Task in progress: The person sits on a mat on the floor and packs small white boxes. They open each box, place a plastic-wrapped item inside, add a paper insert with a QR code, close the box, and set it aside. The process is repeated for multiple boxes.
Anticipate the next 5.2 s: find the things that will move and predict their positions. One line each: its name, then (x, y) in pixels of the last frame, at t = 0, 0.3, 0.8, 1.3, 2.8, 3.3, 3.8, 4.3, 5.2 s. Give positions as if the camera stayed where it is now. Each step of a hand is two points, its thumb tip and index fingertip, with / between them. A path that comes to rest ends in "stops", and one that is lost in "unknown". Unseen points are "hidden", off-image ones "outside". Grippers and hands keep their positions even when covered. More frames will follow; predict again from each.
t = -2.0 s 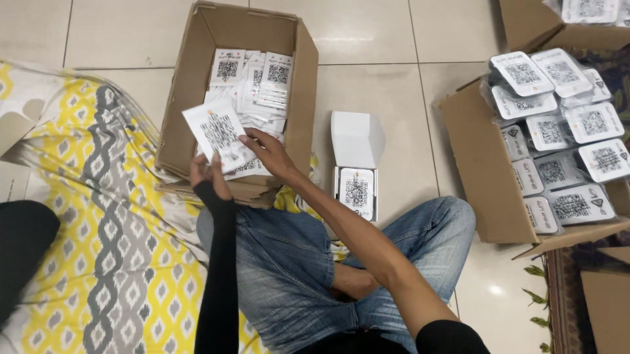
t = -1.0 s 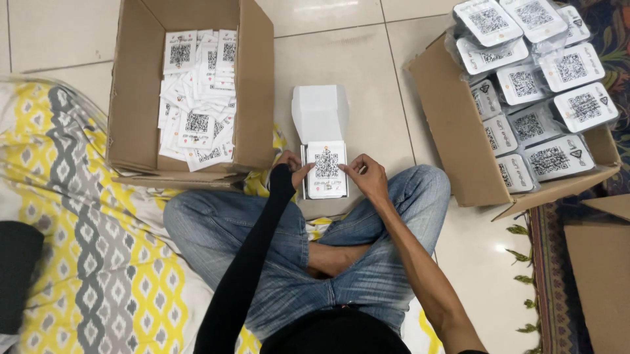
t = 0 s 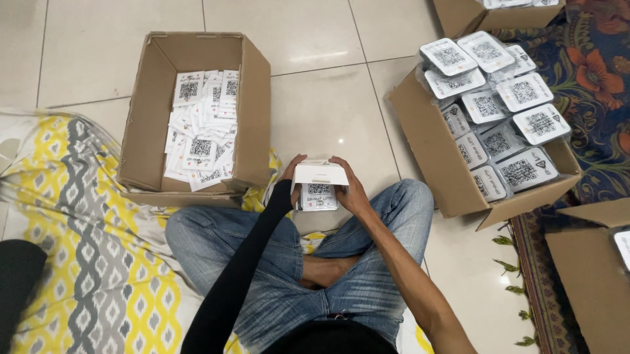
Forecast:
white product box: (319, 185) (320, 184) (322, 184) (315, 179) (314, 180) (291, 68) hidden hidden hidden
plastic-wrapped QR device: (540, 124) (540, 124) (540, 124) (540, 124) (540, 124) (540, 124) (540, 124) (540, 124) (426, 218)
left hand: (302, 181)/(303, 156) (300, 180)/(300, 155) (305, 187)/(301, 157) (292, 199)/(303, 182) (303, 213)/(299, 171) (301, 143)/(301, 106) (313, 229)/(313, 202) (421, 208)/(437, 181) (407, 214)/(407, 210)
right hand: (336, 186)/(331, 160) (335, 182)/(330, 158) (329, 190)/(329, 159) (336, 198)/(323, 176) (334, 215)/(323, 174) (315, 157)/(311, 114) (320, 232)/(312, 219) (514, 167)/(526, 156) (443, 243)/(457, 222)

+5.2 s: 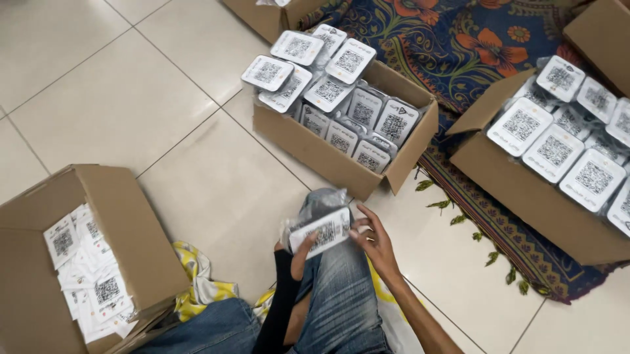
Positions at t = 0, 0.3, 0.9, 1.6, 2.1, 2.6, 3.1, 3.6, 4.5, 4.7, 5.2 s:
plastic-wrapped QR device: (320, 229) (322, 261) (336, 269) (331, 279) (341, 274) (396, 220) (384, 222) (395, 216) stops
white product box: hidden hidden hidden outside outside outside outside outside outside (208, 285) (247, 232)
left hand: (308, 232)/(310, 225) (321, 269)/(318, 253) (314, 269)/(318, 260) (304, 278)/(306, 253) (335, 278)/(331, 271) (398, 244)/(379, 209) (380, 251)/(360, 221) outside outside (201, 353)/(172, 340) (248, 277)/(238, 245)
right hand: (352, 237)/(358, 207) (331, 278)/(327, 238) (341, 267)/(338, 267) (325, 265)/(325, 259) (347, 261)/(335, 260) (403, 215)/(403, 213) (390, 230)/(394, 213) outside outside (201, 325)/(198, 285) (268, 241)/(270, 230)

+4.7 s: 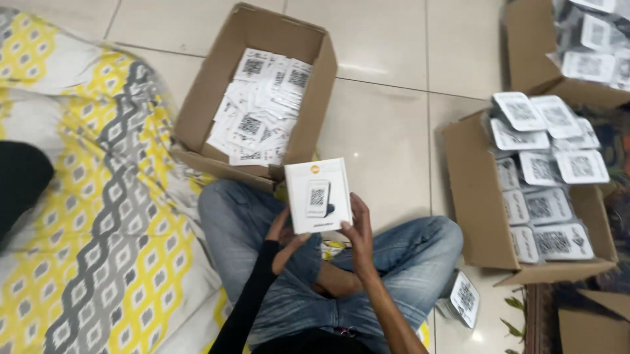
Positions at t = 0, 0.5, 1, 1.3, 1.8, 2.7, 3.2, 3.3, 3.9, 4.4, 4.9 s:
white product box: (318, 195) (364, 188) (364, 179) (367, 177) (369, 186) (364, 180) (362, 181) (362, 180) (362, 178) (361, 179) (362, 192)
left hand: (304, 236)/(288, 206) (357, 221)/(383, 196) (363, 198)/(362, 195) (368, 192)/(361, 186) (378, 178)/(374, 166) (364, 202)/(371, 191) (358, 205)/(365, 180) (355, 195)/(362, 182) (359, 185)/(365, 176) (356, 200)/(364, 180) (351, 207)/(368, 171)
right hand: (340, 222)/(352, 194) (393, 214)/(391, 207) (375, 230)/(382, 202) (373, 231)/(379, 201) (363, 220)/(366, 194) (363, 225)/(369, 205) (368, 232)/(370, 208) (369, 232)/(372, 208) (361, 223)/(362, 205) (353, 226)/(357, 208) (370, 207)/(373, 171)

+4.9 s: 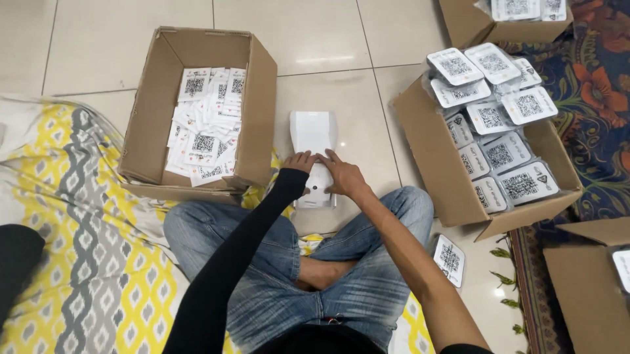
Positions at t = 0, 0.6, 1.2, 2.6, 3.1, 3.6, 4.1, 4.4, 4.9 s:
plastic-wrapped QR device: (448, 260) (448, 260) (448, 260) (326, 189) (322, 178) (331, 174) (331, 174) (331, 174) hidden
white product box: (315, 179) (319, 198) (318, 174) stops
QR code paper insert: (203, 146) (203, 146) (203, 146) (203, 146) (203, 146) (203, 146) (191, 145) (243, 149) (316, 175)
left hand: (309, 196)/(315, 157) (316, 195)/(316, 167) (403, 182)/(413, 175) (312, 216)/(313, 189) (312, 200)/(316, 189) (247, 150)/(245, 138) (182, 143)/(176, 144) (229, 175)/(223, 169) (306, 186)/(299, 191)
right hand: (326, 191)/(319, 156) (327, 196)/(319, 163) (469, 157)/(477, 144) (346, 212)/(336, 186) (345, 194)/(341, 187) (274, 165)/(268, 158) (208, 160)/(210, 160) (259, 161)/(257, 152) (322, 171)/(332, 170)

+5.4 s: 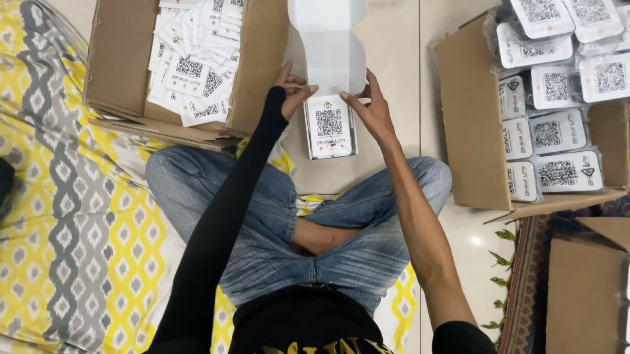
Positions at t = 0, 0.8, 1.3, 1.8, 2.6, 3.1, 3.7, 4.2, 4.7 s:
white product box: (330, 116) (340, 124) (343, 129) (341, 132) (344, 122) (341, 90) hidden hidden hidden
plastic-wrapped QR device: (521, 182) (521, 182) (521, 182) (521, 182) (521, 182) (521, 182) (521, 182) (521, 182) (533, 178)
left hand: (312, 86)/(289, 61) (329, 129)/(311, 87) (322, 148)/(324, 107) (303, 141)/(326, 126) (329, 158)/(327, 113) (327, 137)/(334, 128) (326, 181)/(325, 156) (353, 186)/(361, 159) (477, 219)/(510, 203)
right hand: (342, 95)/(365, 67) (352, 123)/(360, 92) (353, 150)/(359, 105) (394, 148)/(357, 120) (355, 161)/(356, 120) (338, 145)/(334, 120) (336, 180)/(332, 156) (406, 166)/(413, 141) (534, 179)/(564, 167)

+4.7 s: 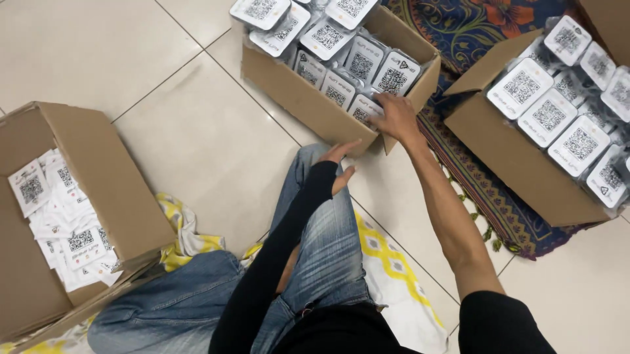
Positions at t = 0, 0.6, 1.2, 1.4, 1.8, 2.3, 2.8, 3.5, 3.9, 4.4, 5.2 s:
plastic-wrapped QR device: (366, 111) (374, 98) (338, 202) (320, 203) (312, 207) (327, 205) (330, 199) (393, 195) (367, 226) stops
white product box: hidden hidden hidden hidden hidden hidden outside outside outside outside (168, 286)
left hand: (353, 169)/(358, 141) (334, 186)/(330, 157) (329, 199)/(332, 190) (320, 203)/(323, 193) (315, 194)/(317, 186) (331, 214)/(326, 186) (332, 199)/(320, 186) (392, 209)/(389, 177) (238, 257)/(223, 241) outside (201, 299)/(180, 270)
right hand: (371, 111)/(379, 87) (379, 102)/(391, 92) (356, 194)/(349, 186) (356, 190)/(345, 182) (333, 212)/(320, 186) (334, 187)/(336, 178) (335, 201)/(330, 182) (400, 180)/(395, 182) (328, 178)/(326, 161) outside (214, 275)/(205, 258)

